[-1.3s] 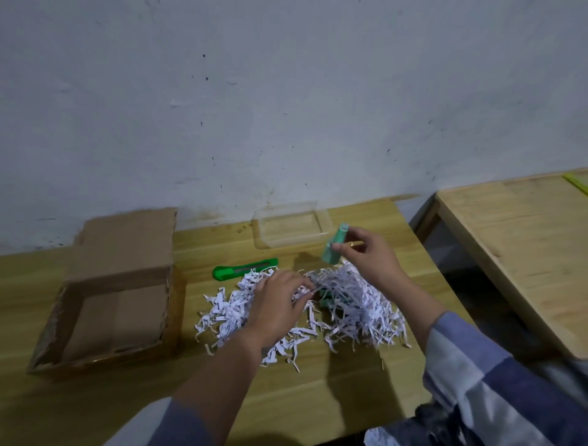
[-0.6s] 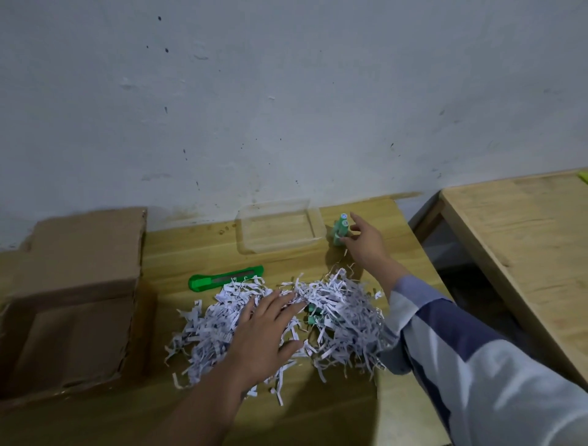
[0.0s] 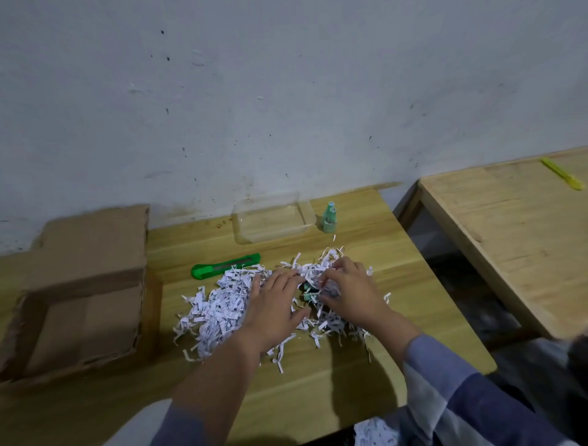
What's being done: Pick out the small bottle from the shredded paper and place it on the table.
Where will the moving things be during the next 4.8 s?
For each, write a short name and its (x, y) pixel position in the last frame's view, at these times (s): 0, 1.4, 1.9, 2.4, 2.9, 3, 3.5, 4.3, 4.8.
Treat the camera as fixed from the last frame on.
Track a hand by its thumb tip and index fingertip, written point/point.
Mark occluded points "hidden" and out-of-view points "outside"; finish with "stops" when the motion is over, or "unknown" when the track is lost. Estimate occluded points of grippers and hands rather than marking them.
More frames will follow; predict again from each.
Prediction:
mint-green bottle pack with cardboard: (308, 292) (303, 279) (287, 277) (282, 277) (281, 272) (284, 271) (346, 225) stops
left hand: (309, 304)/(304, 272) (301, 298)/(288, 266) (301, 293)/(281, 263) (292, 294)/(275, 267) (291, 286)/(278, 260) (294, 286)/(282, 257) (309, 303)/(301, 271) (304, 309)/(300, 277) (292, 296)/(285, 268)
right hand: (320, 295)/(320, 286) (310, 272)/(306, 258) (295, 265)/(300, 247) (310, 234)/(309, 232) (283, 257)/(293, 265) (288, 263)/(296, 265) (352, 219)/(357, 221) (362, 209)/(360, 199) (354, 258)/(355, 243)

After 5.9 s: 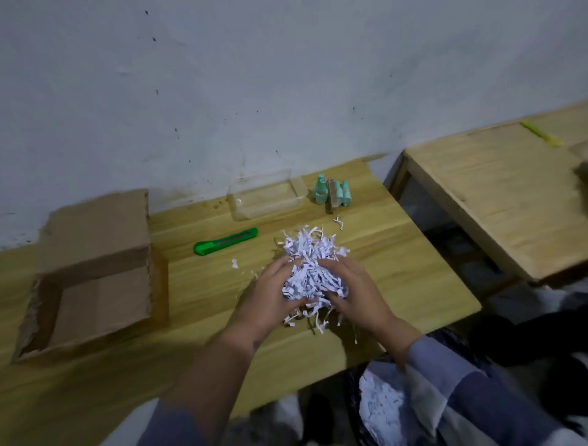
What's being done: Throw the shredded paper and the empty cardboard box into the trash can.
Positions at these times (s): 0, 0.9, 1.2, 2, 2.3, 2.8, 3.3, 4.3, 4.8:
pile of white shredded paper: (311, 274) (445, 393) (406, 406) (381, 414) stops
small white paper scraps: hidden (373, 273) (373, 273) (373, 273) (373, 273) (373, 273) (335, 246) (417, 278) (391, 280)
left hand: (318, 300)/(304, 254) (481, 421)/(448, 375) (432, 413)/(409, 389) (482, 409)/(477, 386) (441, 353)/(433, 330) (279, 337)/(262, 308) (279, 275)/(255, 242) (419, 282)/(411, 247) (371, 275)/(370, 250)
right hand: (325, 293)/(317, 260) (485, 420)/(486, 391) (433, 416)/(436, 398) (496, 419)/(485, 392) (473, 360)/(457, 336) (362, 313)/(362, 281) (310, 259)/(327, 225) (421, 293)/(416, 273) (383, 286)/(384, 273)

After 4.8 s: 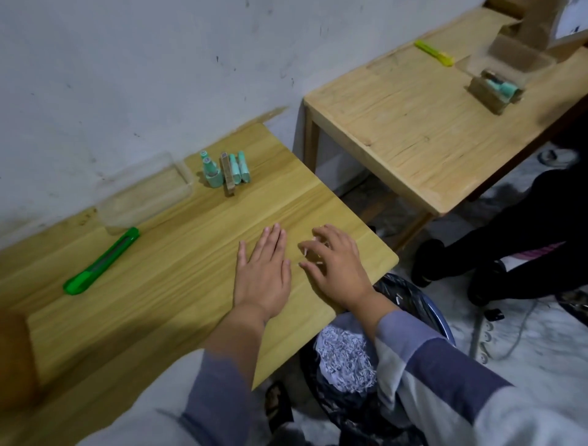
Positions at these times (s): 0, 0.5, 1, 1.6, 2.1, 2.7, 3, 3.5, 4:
open brown cardboard box: (15, 360) (15, 360) (15, 360) (15, 360) (15, 360) outside outside (1, 294) (264, 252)
small white paper scraps: (312, 251) (369, 310) hidden hidden hidden hidden hidden hidden hidden
left hand: (287, 254)/(282, 225) (286, 260)/(277, 229) (293, 259)/(283, 229) (231, 304)/(238, 285) outside outside outside outside (163, 335)/(142, 287)
right hand: (303, 262)/(303, 246) (379, 307)/(373, 301) (399, 331)/(388, 318) (343, 285)/(327, 284) (107, 363)/(87, 372) outside outside outside (321, 239)/(333, 192)

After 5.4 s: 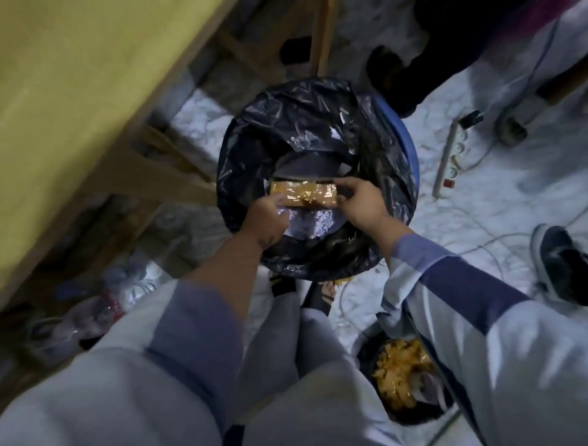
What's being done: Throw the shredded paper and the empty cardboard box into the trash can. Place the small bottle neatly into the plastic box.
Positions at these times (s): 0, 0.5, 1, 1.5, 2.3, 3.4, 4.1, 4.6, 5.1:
left hand: (285, 213)/(283, 200) (276, 152)/(281, 133) outside outside outside outside outside outside outside
right hand: (341, 198)/(334, 183) (352, 145)/(342, 116) outside outside outside outside outside outside outside

